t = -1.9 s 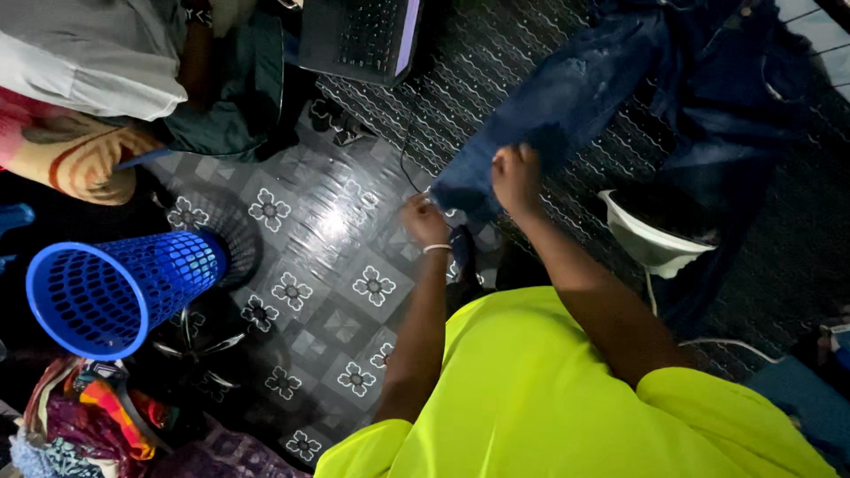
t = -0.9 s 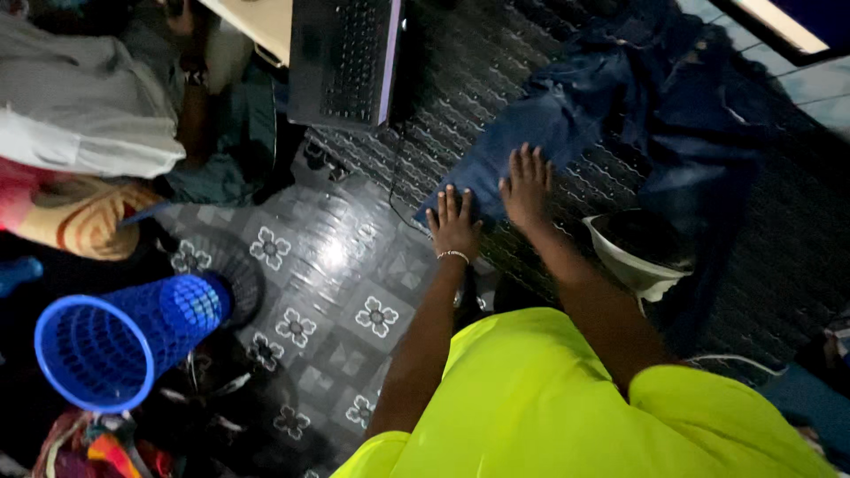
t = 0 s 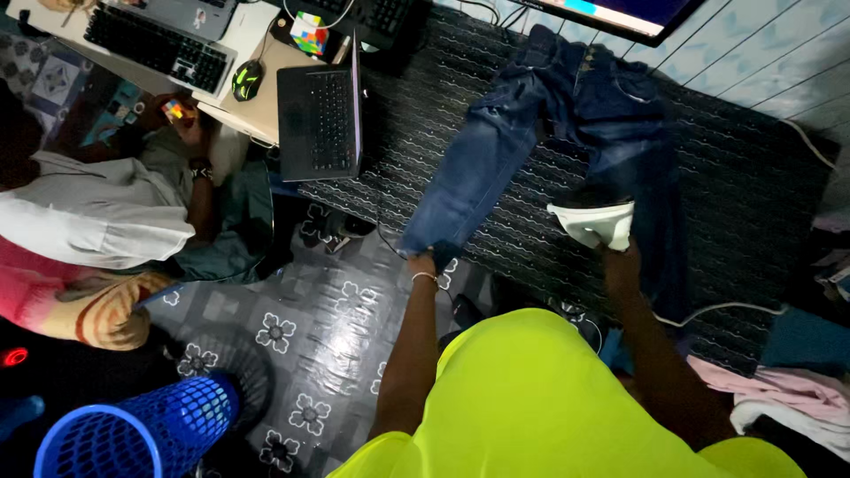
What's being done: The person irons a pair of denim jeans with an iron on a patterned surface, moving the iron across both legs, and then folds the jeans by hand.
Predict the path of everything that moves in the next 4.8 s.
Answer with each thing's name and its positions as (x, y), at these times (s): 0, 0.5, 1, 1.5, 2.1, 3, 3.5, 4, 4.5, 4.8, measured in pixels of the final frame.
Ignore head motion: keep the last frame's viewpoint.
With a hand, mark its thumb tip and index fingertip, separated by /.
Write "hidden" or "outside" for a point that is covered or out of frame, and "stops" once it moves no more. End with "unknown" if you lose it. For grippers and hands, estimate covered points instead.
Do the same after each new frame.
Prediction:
blue denim jeans: (571, 109) (557, 119) (551, 125) (550, 124) (563, 127) (553, 126) (557, 128) (558, 126) (559, 128) (553, 136)
white clothes iron: (594, 220) (507, 224) (483, 191) (476, 185) (499, 159) (471, 204) (514, 192) (520, 217) (540, 208) (548, 201)
left hand: (430, 244)/(411, 244) (414, 277)/(402, 272) (408, 288)/(398, 289) (416, 287)/(407, 288) (418, 289)/(409, 289) (420, 293)/(413, 293) (421, 289)/(414, 292) (428, 258)/(399, 249) (445, 178)/(429, 172) (462, 149)/(460, 150)
right hand: (599, 237)/(604, 227) (513, 234)/(516, 213) (477, 189)/(483, 170) (473, 183)/(483, 174) (499, 154)/(511, 145) (473, 203)/(479, 187) (515, 188)/(526, 180) (523, 218)/(531, 212) (545, 220)/(550, 215) (551, 217)/(558, 212)

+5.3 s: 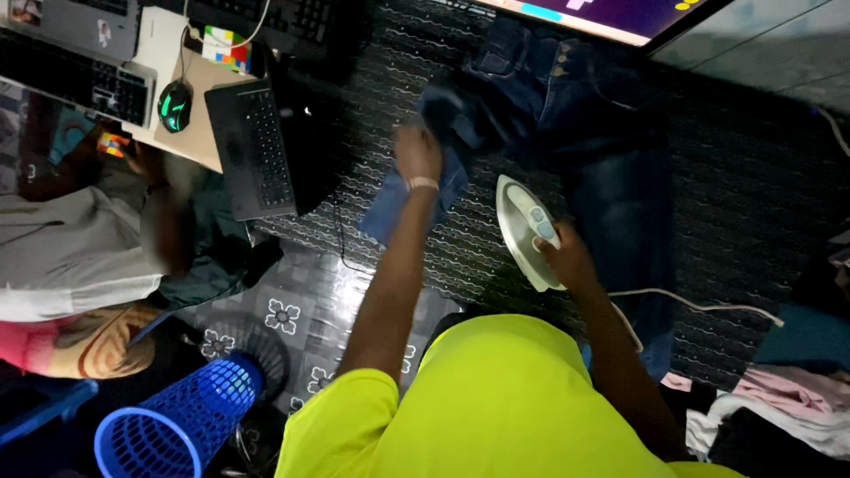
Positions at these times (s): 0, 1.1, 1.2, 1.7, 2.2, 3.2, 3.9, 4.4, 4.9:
blue denim jeans: (538, 133) (528, 131) (528, 131) (528, 131) (525, 120) (531, 100) (523, 130) (512, 163) (517, 160)
white clothes iron: (527, 231) (454, 182) (448, 190) (417, 232) (420, 245) (428, 215) (428, 248) (444, 227) (437, 237)
left hand: (427, 136)/(424, 134) (410, 280)/(397, 255) (412, 280)/(398, 253) (417, 279)/(406, 256) (414, 273)/(409, 256) (409, 228)/(403, 231) (374, 320)/(374, 316) (342, 366)/(343, 368) (347, 367)/(347, 370)
right hand: (537, 239)/(545, 226) (456, 191)/(461, 175) (450, 191)/(454, 175) (424, 238)/(421, 212) (429, 252)/(423, 229) (435, 221)/(432, 197) (434, 255)/(431, 231) (450, 234)/(451, 211) (444, 242)/(443, 217)

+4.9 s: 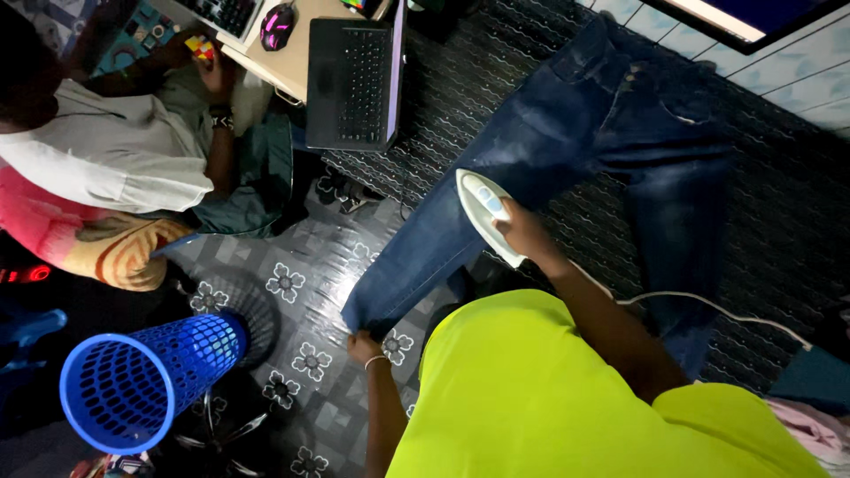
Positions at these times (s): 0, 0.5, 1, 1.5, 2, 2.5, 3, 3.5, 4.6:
blue denim jeans: (594, 149) (597, 136) (596, 145) (606, 134) (601, 146) (601, 156) (604, 152) (616, 158) (661, 163)
white clothes iron: (489, 215) (541, 159) (508, 185) (556, 135) (554, 160) (551, 183) (583, 261) (727, 314) outside
left hand: (363, 324)/(362, 327) (357, 327)/(361, 329) (431, 244)/(424, 239) (483, 234)/(465, 194) (482, 237)/(464, 195) (483, 238)/(464, 195) (487, 232)/(468, 191) (489, 232)/(470, 189) (534, 242)/(516, 213)
right hand: (495, 221)/(499, 197) (542, 159)/(550, 149) (511, 193)/(522, 171) (555, 143)/(573, 119) (551, 170)/(576, 152) (549, 189)/(575, 167) (585, 268)/(597, 263) (702, 337)/(728, 333) (821, 283)/(836, 282)

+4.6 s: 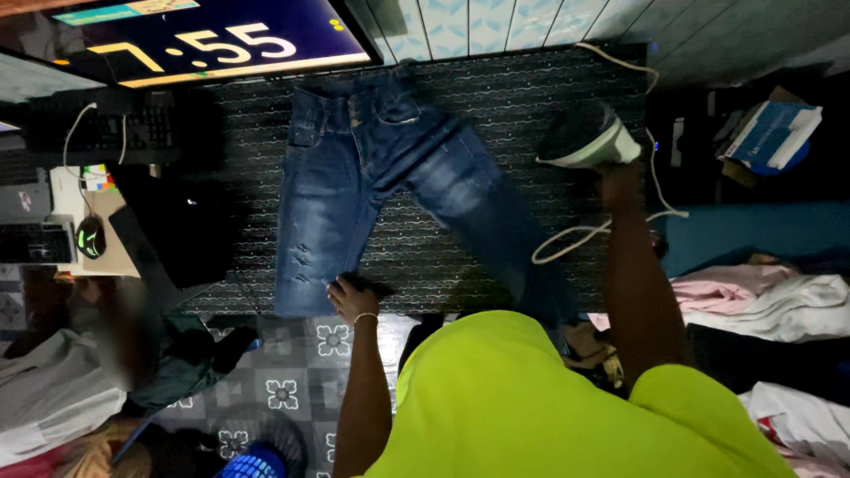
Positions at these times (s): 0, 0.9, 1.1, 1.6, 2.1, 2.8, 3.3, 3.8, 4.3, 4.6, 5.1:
blue denim jeans: (379, 175) (374, 186) (353, 198) (339, 233) (322, 306) (315, 431) (342, 436) (350, 345) (350, 242) (366, 230) (349, 262)
white clothes iron: (588, 141) (559, 146) stops
left hand: (364, 284)/(334, 272) (373, 284)/(339, 275) (386, 270)/(380, 265) (413, 305)/(416, 300) (363, 367)/(355, 343) (284, 469)/(284, 455) (250, 456)/(248, 442) (187, 387)/(175, 371) (329, 268)/(325, 255) (388, 314)/(391, 307) (294, 346)/(298, 343)
right hand: (595, 161)/(609, 150) (505, 215)/(513, 202) (445, 278)/(427, 256) (429, 229)/(422, 235) (390, 278)/(384, 276) (354, 380)/(348, 348) (443, 398)/(430, 363) (480, 292)/(468, 273) (436, 206)/(446, 194) (422, 290)/(417, 265) (435, 287)/(420, 257)

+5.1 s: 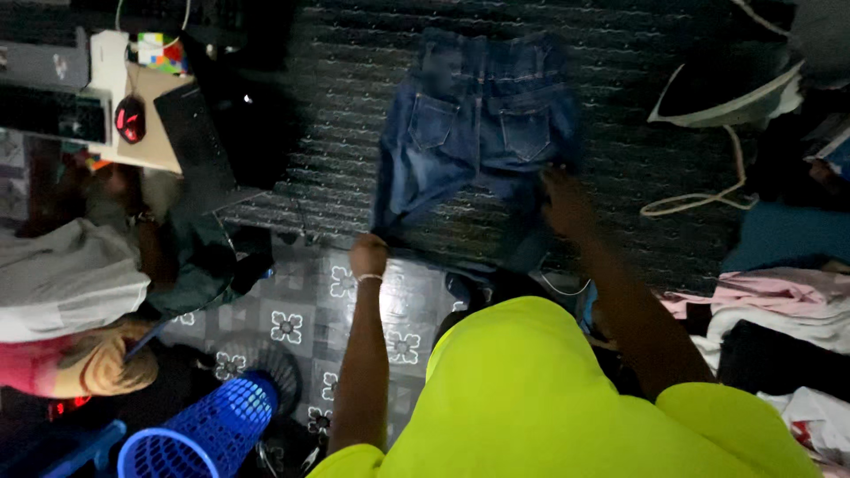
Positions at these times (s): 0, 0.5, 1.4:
blue denim jeans: (478, 157) (475, 161) (461, 149)
left hand: (380, 242)/(384, 240) (384, 245)/(385, 243) (477, 204)/(471, 187)
right hand: (548, 208)/(541, 173) (539, 203)/(545, 186) (517, 173)/(517, 149)

